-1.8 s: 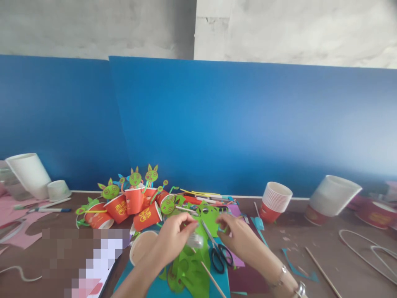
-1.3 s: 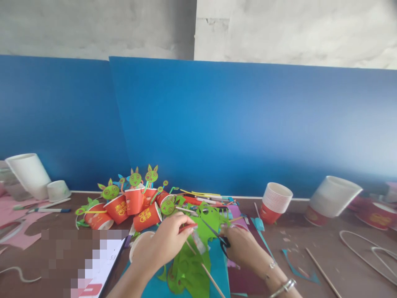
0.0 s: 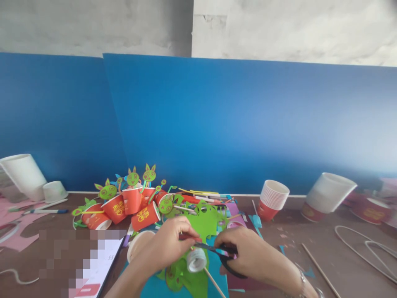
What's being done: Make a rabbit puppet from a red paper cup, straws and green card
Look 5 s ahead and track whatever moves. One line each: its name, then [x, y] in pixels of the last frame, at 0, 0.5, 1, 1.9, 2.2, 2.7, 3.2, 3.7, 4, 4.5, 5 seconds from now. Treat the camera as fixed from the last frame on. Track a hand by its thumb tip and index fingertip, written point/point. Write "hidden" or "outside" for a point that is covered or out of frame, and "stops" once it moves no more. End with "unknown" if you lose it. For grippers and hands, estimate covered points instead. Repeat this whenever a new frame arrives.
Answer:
black-handled scissors: [219, 252] [218, 232] [213, 244] [216, 257] stops
clear tape roll: [197, 260] [185, 263] hidden hidden [147, 291] stops
bundle of red, white and purple straws: [190, 242] [185, 231] [193, 234] [203, 237] [202, 231] [203, 237] [208, 238] [211, 258] [208, 259] [209, 230] [201, 225]
left hand: [196, 241]/[203, 245] [194, 215]/[191, 215] [198, 217]/[196, 220] [205, 223]/[198, 220] [201, 229]/[199, 227] [190, 234]/[205, 237] [201, 235]/[204, 240] [210, 257]/[212, 262] [209, 255]/[210, 242] [208, 228]/[207, 235] [201, 218]/[201, 222]
right hand: [230, 260]/[216, 257] [225, 243]/[221, 233] [215, 242]/[211, 237] [199, 232]/[205, 227] [204, 227]/[205, 225] [212, 231]/[209, 239] [207, 236]/[204, 229] [209, 256]/[209, 263] [206, 257]/[204, 263] [210, 219]/[207, 219] [209, 223]/[208, 227]

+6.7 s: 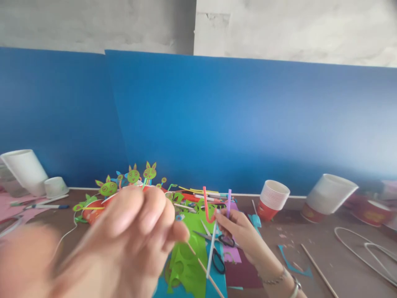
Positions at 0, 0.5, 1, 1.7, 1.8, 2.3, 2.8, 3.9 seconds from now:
bundle of red, white and purple straws: [216, 220] [216, 223] [219, 217] [207, 240] [206, 239] [203, 242] [198, 244] [209, 239]
red paper cup: [140, 245] [140, 245] [140, 245] [178, 249] [181, 249] [183, 250] hidden [194, 253]
right hand: [213, 212]/[216, 224] [214, 213]/[216, 227] [220, 210]/[218, 215] [204, 239]/[199, 241] [201, 239]/[198, 241] [199, 242]/[195, 243] [201, 245]/[195, 248] [207, 241]/[203, 239]

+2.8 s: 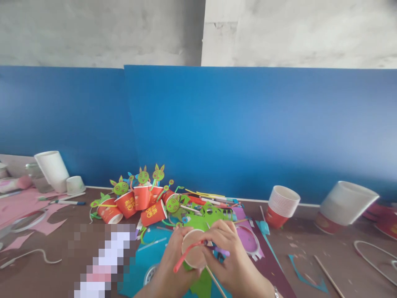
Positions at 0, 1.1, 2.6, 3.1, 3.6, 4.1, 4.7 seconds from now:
bundle of red, white and purple straws: [204, 243] [214, 239] [211, 261] hidden hidden hidden hidden
red paper cup: hidden [200, 251] [205, 258] [205, 259] [204, 260] [202, 261] [198, 261]
right hand: [206, 244]/[201, 247] [213, 241]/[209, 239] [215, 261]/[218, 275] [215, 261]/[216, 277] [210, 263]/[214, 280] [213, 265]/[210, 276] [212, 262]/[204, 269]

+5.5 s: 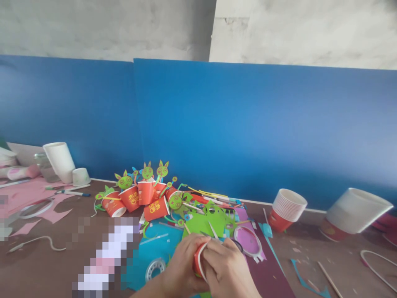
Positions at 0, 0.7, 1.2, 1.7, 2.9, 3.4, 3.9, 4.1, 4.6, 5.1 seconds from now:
bundle of red, white and purple straws: hidden hidden hidden hidden hidden hidden [196, 236] [201, 251] [204, 250] [206, 257]
red paper cup: [202, 260] [203, 259] [203, 257] [205, 253] [207, 250] [208, 262] [206, 241] [208, 248] [202, 239] [203, 246]
left hand: [216, 283]/[210, 242] [216, 285]/[210, 241] [215, 280]/[209, 239] [212, 272]/[209, 235] [204, 255]/[208, 237] [204, 253]/[209, 248] [209, 254]/[204, 223] [212, 258]/[205, 229] [203, 244]/[194, 222] unknown
right hand: [210, 258]/[206, 271] [209, 258]/[208, 272] [211, 257]/[208, 271] [210, 254]/[205, 267] [210, 246]/[206, 253] [204, 251]/[202, 263] [222, 226]/[218, 211] [217, 232]/[211, 226] [214, 226]/[214, 242] [212, 232]/[211, 248]

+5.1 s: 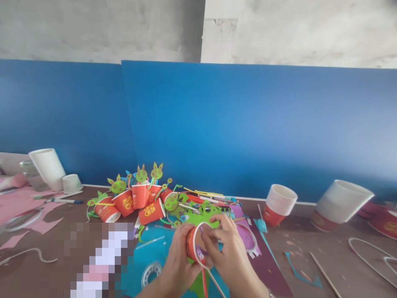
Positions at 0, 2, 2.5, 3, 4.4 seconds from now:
bundle of red, white and purple straws: [202, 257] [185, 226] [184, 220] [189, 218] [193, 226]
red paper cup: [198, 245] [191, 238] [187, 233] [186, 229] [204, 240]
right hand: [206, 231]/[206, 247] [212, 214]/[210, 220] [204, 233]/[201, 232] [208, 220]/[205, 227] [203, 244]/[200, 214]

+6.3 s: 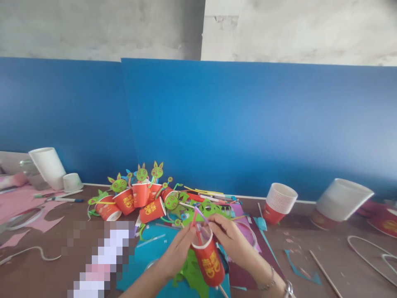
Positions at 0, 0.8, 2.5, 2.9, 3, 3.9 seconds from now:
bundle of red, white and purple straws: [197, 217] [198, 218] [171, 206] [171, 207] [170, 206] [176, 217]
red paper cup: [208, 257] [200, 253] [168, 230] [167, 233] [166, 233] [169, 247]
green card rabbit face: hidden hidden [176, 271] [176, 271] [178, 267] [191, 227]
green card sheet with cutouts: [194, 269] [194, 269] [194, 269] [194, 269] [192, 238] [204, 260]
left hand: [193, 227]/[197, 221] [197, 221]/[200, 222] [172, 199]/[172, 205] [173, 201]/[172, 207] [172, 200]/[172, 206] [179, 211]/[176, 217]
right hand: [209, 222]/[206, 228] [205, 226]/[209, 239] [197, 264]/[189, 244] [183, 268]/[171, 257] [177, 286]/[163, 267] [194, 225]/[197, 223]

